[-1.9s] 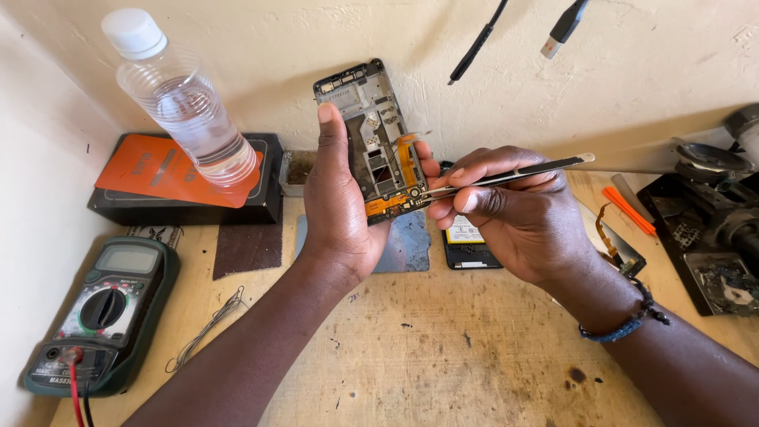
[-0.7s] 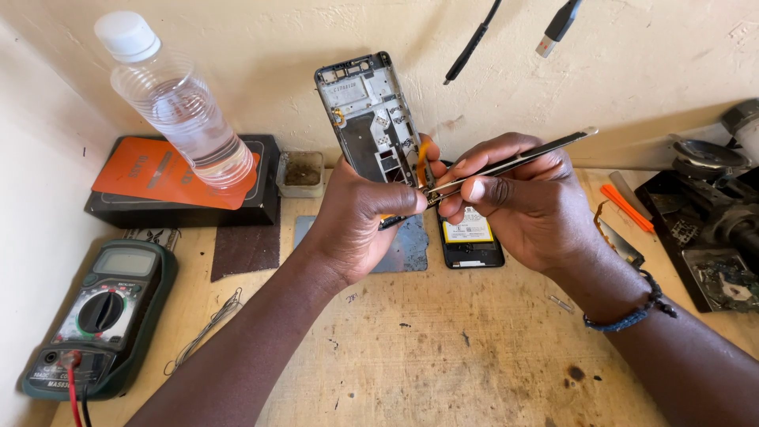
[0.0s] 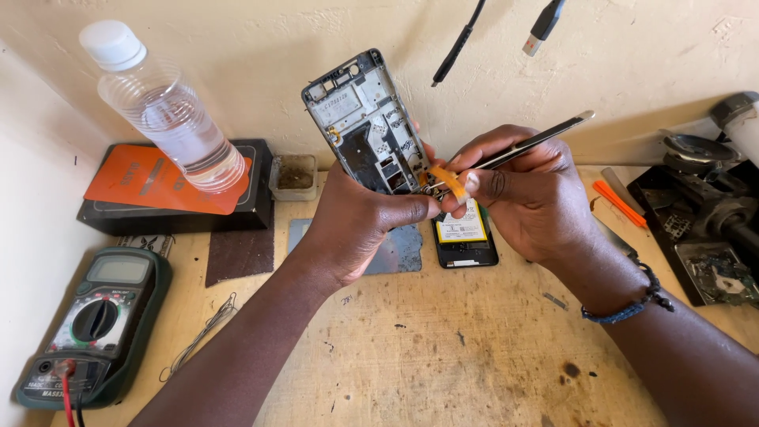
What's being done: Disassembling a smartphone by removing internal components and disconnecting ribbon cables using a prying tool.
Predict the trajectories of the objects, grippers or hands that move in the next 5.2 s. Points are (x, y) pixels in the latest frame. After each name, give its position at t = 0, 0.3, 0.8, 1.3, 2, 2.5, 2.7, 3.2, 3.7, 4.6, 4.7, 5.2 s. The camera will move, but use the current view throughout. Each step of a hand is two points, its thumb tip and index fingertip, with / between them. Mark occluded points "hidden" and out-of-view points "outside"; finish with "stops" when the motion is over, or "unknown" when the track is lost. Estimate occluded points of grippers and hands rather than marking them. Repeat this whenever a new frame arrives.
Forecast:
opened smartphone chassis with orange ribbon cable: (371, 133) (387, 139) (370, 134) (367, 133) (370, 139) (366, 138) (365, 137) (373, 135) (382, 138) (384, 130) stops
metal tweezers: (512, 151) (518, 152) (533, 149) (529, 163) (512, 176) (528, 155) (531, 147) (536, 148) (532, 151) (517, 152) stops
left hand: (445, 208)/(432, 155) (461, 212)/(456, 183) (429, 189)/(422, 149) (428, 184)/(432, 150) (426, 184)/(431, 151) (420, 179)/(422, 144) (421, 181)/(424, 141) (424, 180)/(428, 144) (426, 186)/(411, 142) (429, 192)/(381, 141) (434, 192)/(385, 130) (438, 192)/(381, 127)
right hand: (464, 180)/(459, 166) (467, 178)/(462, 165) (469, 175)/(462, 169) (454, 186)/(456, 167) (441, 184)/(446, 173) (457, 176)/(459, 159) (462, 173)/(464, 163) (470, 174)/(470, 161) (470, 187)/(469, 174) (465, 185)/(461, 170) (463, 184)/(460, 170) (457, 185)/(456, 172)

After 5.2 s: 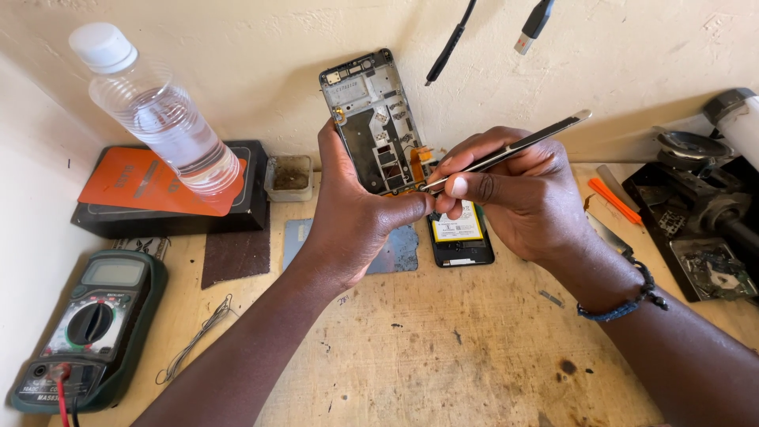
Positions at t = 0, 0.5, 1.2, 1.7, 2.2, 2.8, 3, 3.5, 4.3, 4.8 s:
opened smartphone chassis with orange ribbon cable: (377, 132) (372, 126) (369, 126) (365, 131) (356, 130) (355, 144) (359, 149) (353, 148) (355, 148) (360, 143)
metal tweezers: (506, 151) (519, 149) (509, 172) (505, 165) (491, 179) (509, 173) (504, 177) (494, 190) stops
left hand: (431, 193)/(374, 128) (430, 195)/(373, 129) (430, 189)/(364, 121) (369, 140)/(370, 130) (361, 135)/(378, 125) (358, 147)/(385, 134) (358, 150)/(392, 135) (357, 154)/(372, 147) (361, 154)/(373, 148) (362, 150)/(383, 143)
right hand: (450, 185)/(449, 172) (466, 171)/(465, 160) (446, 198)/(449, 176) (445, 196)/(445, 167) (445, 202)/(440, 173) (443, 199)/(438, 173) (451, 200)/(444, 175) (438, 210)/(435, 181) (438, 212)/(433, 183) (458, 204)/(437, 180)

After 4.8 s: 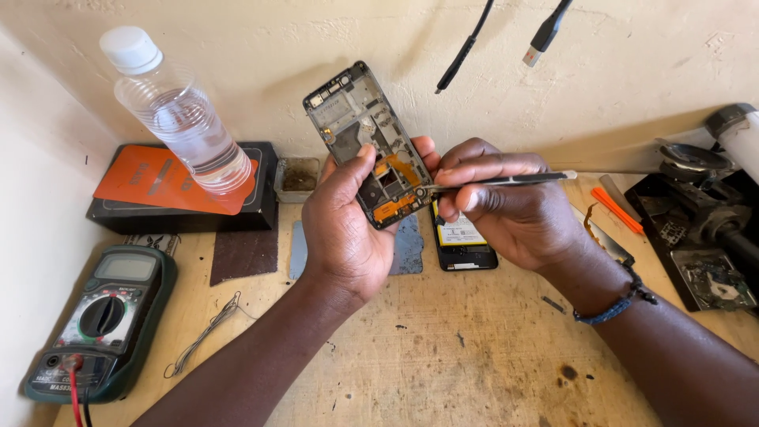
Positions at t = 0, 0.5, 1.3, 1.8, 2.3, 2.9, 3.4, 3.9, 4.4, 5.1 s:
opened smartphone chassis with orange ribbon cable: (369, 144) (322, 109) (363, 125) (379, 137) (381, 136) (384, 144) (390, 148) (395, 147) (398, 142) (402, 143)
metal tweezers: (500, 181) (445, 173) (398, 293) stops
left hand: (372, 150)/(392, 144) (324, 119)/(333, 114) (369, 133)/(379, 124) (383, 142)/(394, 131) (383, 145)/(389, 135) (390, 146)/(400, 137) (393, 151)/(400, 138) (402, 161)/(408, 143) (407, 172)/(415, 137) (410, 171)/(416, 134)
right hand: (463, 204)/(443, 180) (431, 218)/(426, 179) (418, 276)/(401, 267) (425, 203)/(430, 190) (427, 197)/(435, 190) (430, 208)/(427, 194) (437, 205)/(430, 194) (428, 202)/(425, 181) (438, 199)/(449, 181) (438, 193)/(440, 187)

